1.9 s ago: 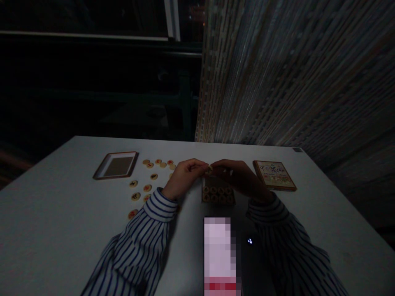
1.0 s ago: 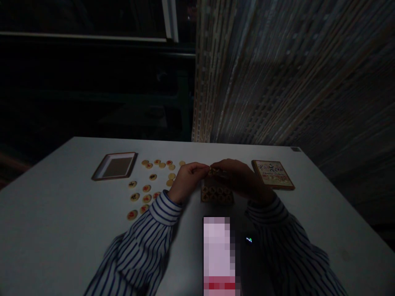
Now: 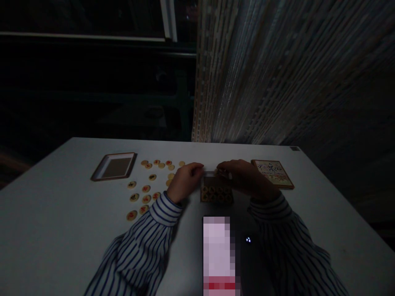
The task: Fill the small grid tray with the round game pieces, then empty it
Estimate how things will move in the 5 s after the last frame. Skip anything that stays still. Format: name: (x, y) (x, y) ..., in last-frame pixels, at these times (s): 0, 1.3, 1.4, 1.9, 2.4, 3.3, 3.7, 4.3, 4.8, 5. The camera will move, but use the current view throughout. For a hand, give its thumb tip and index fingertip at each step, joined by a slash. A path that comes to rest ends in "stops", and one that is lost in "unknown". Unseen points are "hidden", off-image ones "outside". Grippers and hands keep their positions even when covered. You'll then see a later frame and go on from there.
round wooden game piece with black character: (219, 171) (225, 176) (225, 176) (227, 177) hidden hidden hidden hidden hidden hidden
left hand: (203, 172)/(205, 167) (201, 181)/(202, 179) (201, 181)/(202, 178) (199, 183)/(203, 179) (199, 182)/(202, 178) (199, 183)/(201, 179) (199, 184)/(201, 179) (199, 182)/(201, 179) (199, 180)/(201, 176) (199, 178)/(201, 173)
right hand: (221, 178)/(218, 171) (228, 181)/(225, 180) (228, 182)/(225, 181) (228, 182)/(225, 181) (229, 182)/(225, 181) (229, 182)/(226, 182) (228, 182)/(226, 182) (230, 180)/(228, 177) (233, 173)/(232, 175) (232, 173)/(230, 174)

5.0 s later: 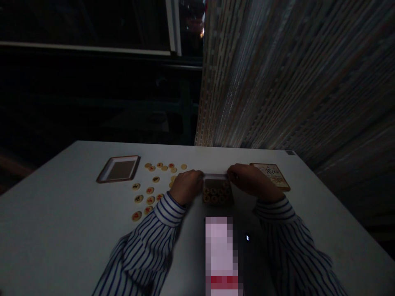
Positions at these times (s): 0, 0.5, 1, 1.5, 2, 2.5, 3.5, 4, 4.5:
left hand: (202, 180)/(203, 176) (205, 178)/(207, 172) (191, 199)/(193, 190) (188, 233)/(193, 224) (189, 230)/(193, 224) (191, 229)/(193, 224) (193, 233)/(196, 229) (167, 205)/(170, 197) (129, 183)/(132, 179)
right hand: (232, 175)/(230, 176) (227, 207)/(223, 205) (223, 214)/(220, 214) (222, 215)/(219, 213) (222, 214)/(220, 214) (222, 213)/(219, 215) (223, 212)/(221, 214) (206, 202)/(202, 203) (166, 190)/(164, 188)

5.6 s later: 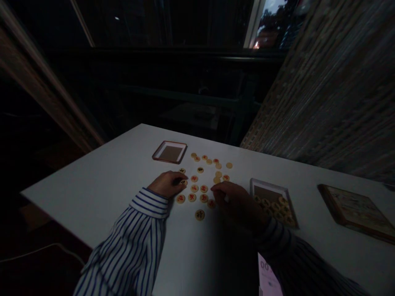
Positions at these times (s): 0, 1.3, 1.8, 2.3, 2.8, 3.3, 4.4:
round wooden game piece with black character: (184, 182) (195, 176) (198, 181) (208, 172) (250, 163) (271, 165) (275, 168)
left hand: (185, 186)/(187, 179) (198, 181)/(198, 174) (203, 186)/(199, 178) (213, 178)/(209, 170) (257, 171)/(253, 165) (280, 170)/(277, 167) (276, 168)/(277, 164)
right hand: (218, 194)/(212, 192) (220, 194)/(214, 192) (224, 190)/(217, 187) (262, 173)/(252, 169) (298, 172)/(287, 167) (307, 172)/(297, 167) (287, 174)/(278, 167)

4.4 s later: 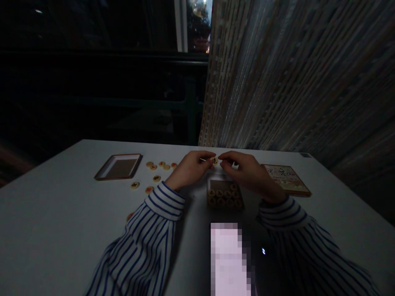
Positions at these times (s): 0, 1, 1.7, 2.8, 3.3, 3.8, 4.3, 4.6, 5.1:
round wooden game piece with black character: (215, 160) (218, 166) (218, 168) (226, 177) (226, 182) (226, 184) stops
left hand: (215, 160)/(218, 156) (215, 163)/(216, 157) (213, 165)/(217, 161) (211, 172)/(209, 168) (209, 173)/(208, 169) stops
right hand: (224, 163)/(218, 159) (218, 170)/(215, 161) (221, 173)/(217, 164) (227, 179)/(224, 176) (228, 183)/(224, 183) (229, 184)/(226, 183) stops

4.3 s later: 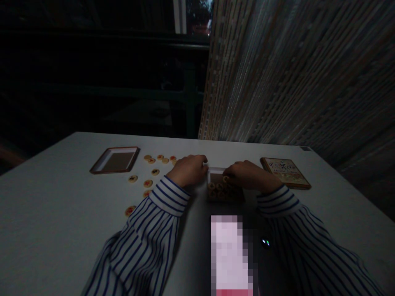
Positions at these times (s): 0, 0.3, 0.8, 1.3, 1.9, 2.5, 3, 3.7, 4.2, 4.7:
left hand: (209, 167)/(207, 162) (209, 167)/(207, 163) (209, 168)/(207, 163) (210, 168)/(206, 164) (210, 169)/(206, 164) (210, 169)/(207, 163) (201, 160)/(199, 155) (175, 132)/(177, 130) (171, 125)/(176, 123) (147, 151)/(149, 149)
right hand: (229, 178)/(226, 179) (231, 177)/(226, 179) (232, 177)/(227, 179) (231, 178)/(230, 180) (232, 179)/(229, 180) (233, 177)/(229, 178) (232, 167)/(230, 167) (226, 148)/(222, 146) (192, 175)/(187, 169) (196, 174)/(191, 171)

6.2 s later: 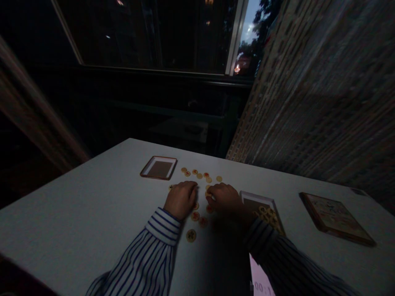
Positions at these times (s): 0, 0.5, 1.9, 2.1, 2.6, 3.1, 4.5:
round wooden game piece with red character: (209, 195) (207, 184) (206, 185) (206, 185) (204, 190) (203, 193) (202, 199)
left hand: (195, 188)/(198, 186) (197, 188)/(200, 182) (206, 190)/(206, 181) (207, 188)/(206, 182) (205, 189)/(205, 187) (184, 176)/(186, 175) (186, 181)/(186, 176)
right hand: (209, 196)/(210, 195) (209, 186)/(206, 185) (210, 185)/(207, 182) (210, 184)/(208, 182) (206, 195)/(204, 187) (204, 197)/(202, 193) (208, 188)/(208, 185)

